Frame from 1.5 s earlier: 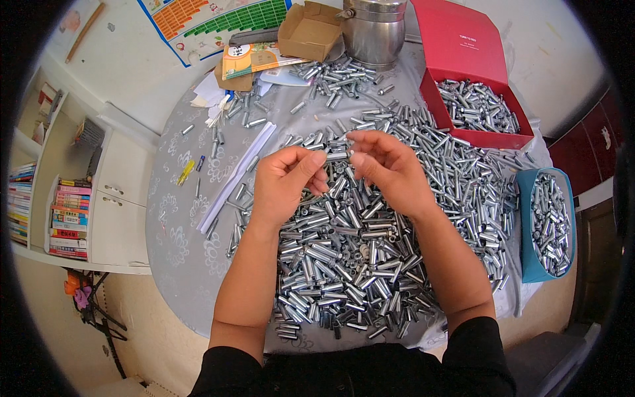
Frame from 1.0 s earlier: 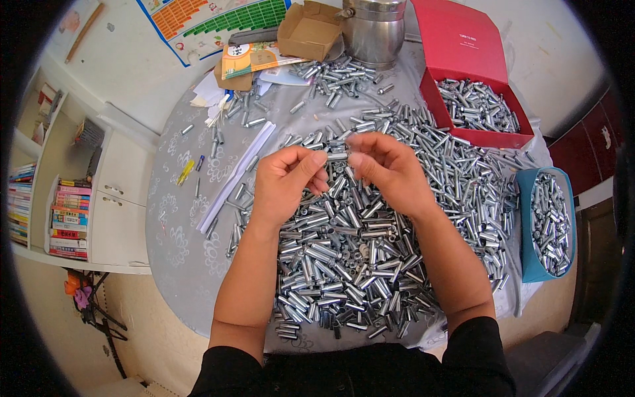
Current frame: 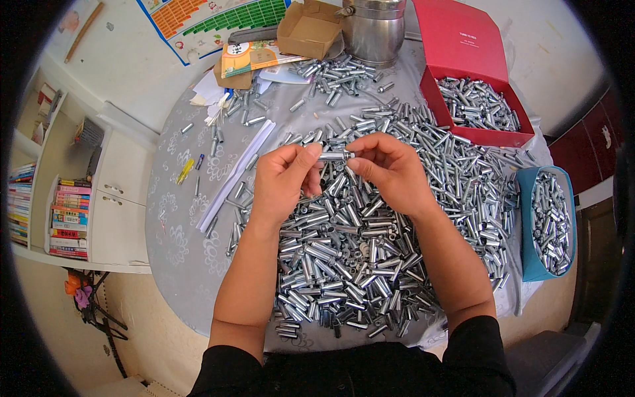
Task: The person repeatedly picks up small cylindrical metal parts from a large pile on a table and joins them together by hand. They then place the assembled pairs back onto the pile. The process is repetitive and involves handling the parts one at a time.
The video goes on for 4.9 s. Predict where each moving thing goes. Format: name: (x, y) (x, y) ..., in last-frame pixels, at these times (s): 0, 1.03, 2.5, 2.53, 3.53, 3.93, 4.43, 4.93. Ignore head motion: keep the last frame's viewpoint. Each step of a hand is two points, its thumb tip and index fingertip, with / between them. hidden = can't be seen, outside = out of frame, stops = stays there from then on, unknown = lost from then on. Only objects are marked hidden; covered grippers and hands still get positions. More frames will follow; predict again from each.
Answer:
silver metal sleeve bolt: (334, 155) (357, 149) hidden hidden hidden hidden hidden hidden
left hand: (315, 147)/(317, 168) (302, 160)/(301, 169) (329, 171)/(329, 157) (329, 170)/(330, 156) (323, 154)/(327, 154) stops
right hand: (350, 164)/(350, 153) (364, 158)/(364, 147) (353, 158)/(354, 172) (353, 157)/(355, 173) (353, 159)/(349, 152) stops

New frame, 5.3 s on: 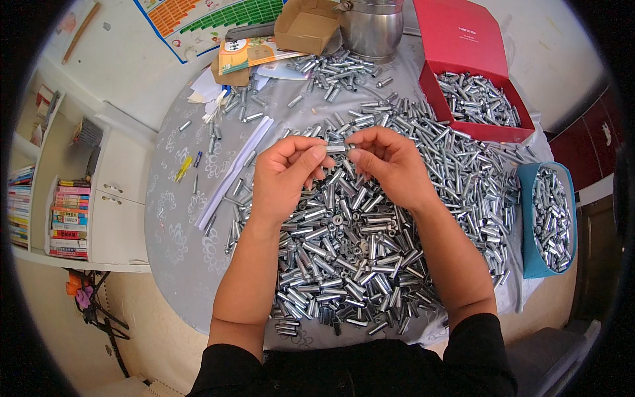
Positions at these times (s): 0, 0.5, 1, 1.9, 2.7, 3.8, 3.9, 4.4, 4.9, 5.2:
silver metal sleeve bolt: (335, 148) (332, 150) (330, 149) (364, 121) hidden hidden hidden hidden hidden hidden
left hand: (319, 149)/(323, 145) (312, 142)/(314, 154) (311, 142)/(314, 152) (356, 236)/(356, 222) (328, 163)/(325, 152) (319, 146)/(323, 157) (320, 147)/(324, 156) (319, 145)/(322, 155) stops
right hand: (352, 154)/(349, 145) (353, 158)/(354, 141) (349, 163)/(350, 144) (385, 127)/(380, 121) (357, 145)/(360, 164) (351, 154)/(346, 143) (351, 156)/(347, 146) (353, 155)/(348, 147) stops

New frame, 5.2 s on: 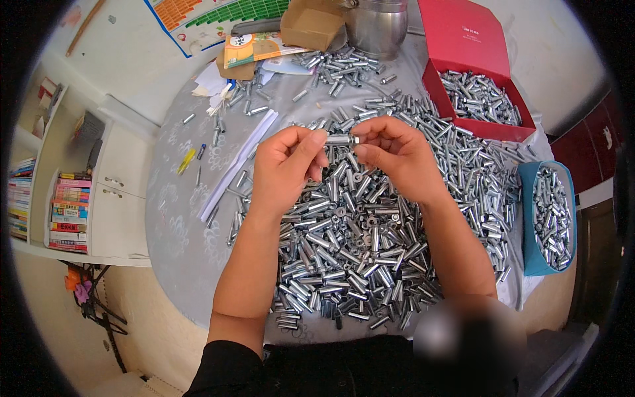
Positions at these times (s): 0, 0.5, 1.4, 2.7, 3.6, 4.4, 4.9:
silver metal sleeve bolt: (338, 140) (341, 154) (341, 166) (352, 170) (364, 183) (374, 166) hidden
left hand: (320, 134)/(321, 148) (325, 148)/(329, 155) (325, 162)/(326, 178) (338, 164)/(341, 183) (351, 182)/(349, 185) (368, 228)/(378, 213) (365, 209)/(368, 195)
right hand: (358, 142)/(353, 136) (356, 159)/(352, 152) (359, 173)/(355, 157) (369, 175)/(364, 154) (381, 187)/(376, 178) (394, 179)/(390, 165) (392, 176)/(389, 170)

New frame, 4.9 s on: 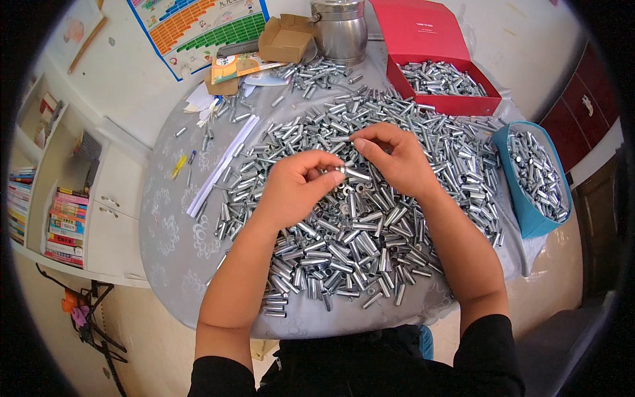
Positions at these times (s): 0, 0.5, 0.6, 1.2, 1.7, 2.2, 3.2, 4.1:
silver metal sleeve bolt: (355, 174) (344, 155) (338, 155) (339, 154) (337, 157) (339, 154) (341, 152) (344, 148)
left hand: (338, 179)/(340, 166) (330, 159)/(328, 161) (324, 156)/(325, 163) (323, 154)/(326, 165) (322, 154)/(325, 164) (322, 155)/(325, 163) (321, 152)/(323, 167) (323, 162)/(320, 153)
right hand: (359, 145)/(357, 143) (354, 146)/(360, 162) (351, 149)/(356, 159) (353, 148)/(357, 156) (350, 152)/(355, 159) (352, 149)/(356, 157) (353, 147)/(358, 158) (356, 144)/(359, 152)

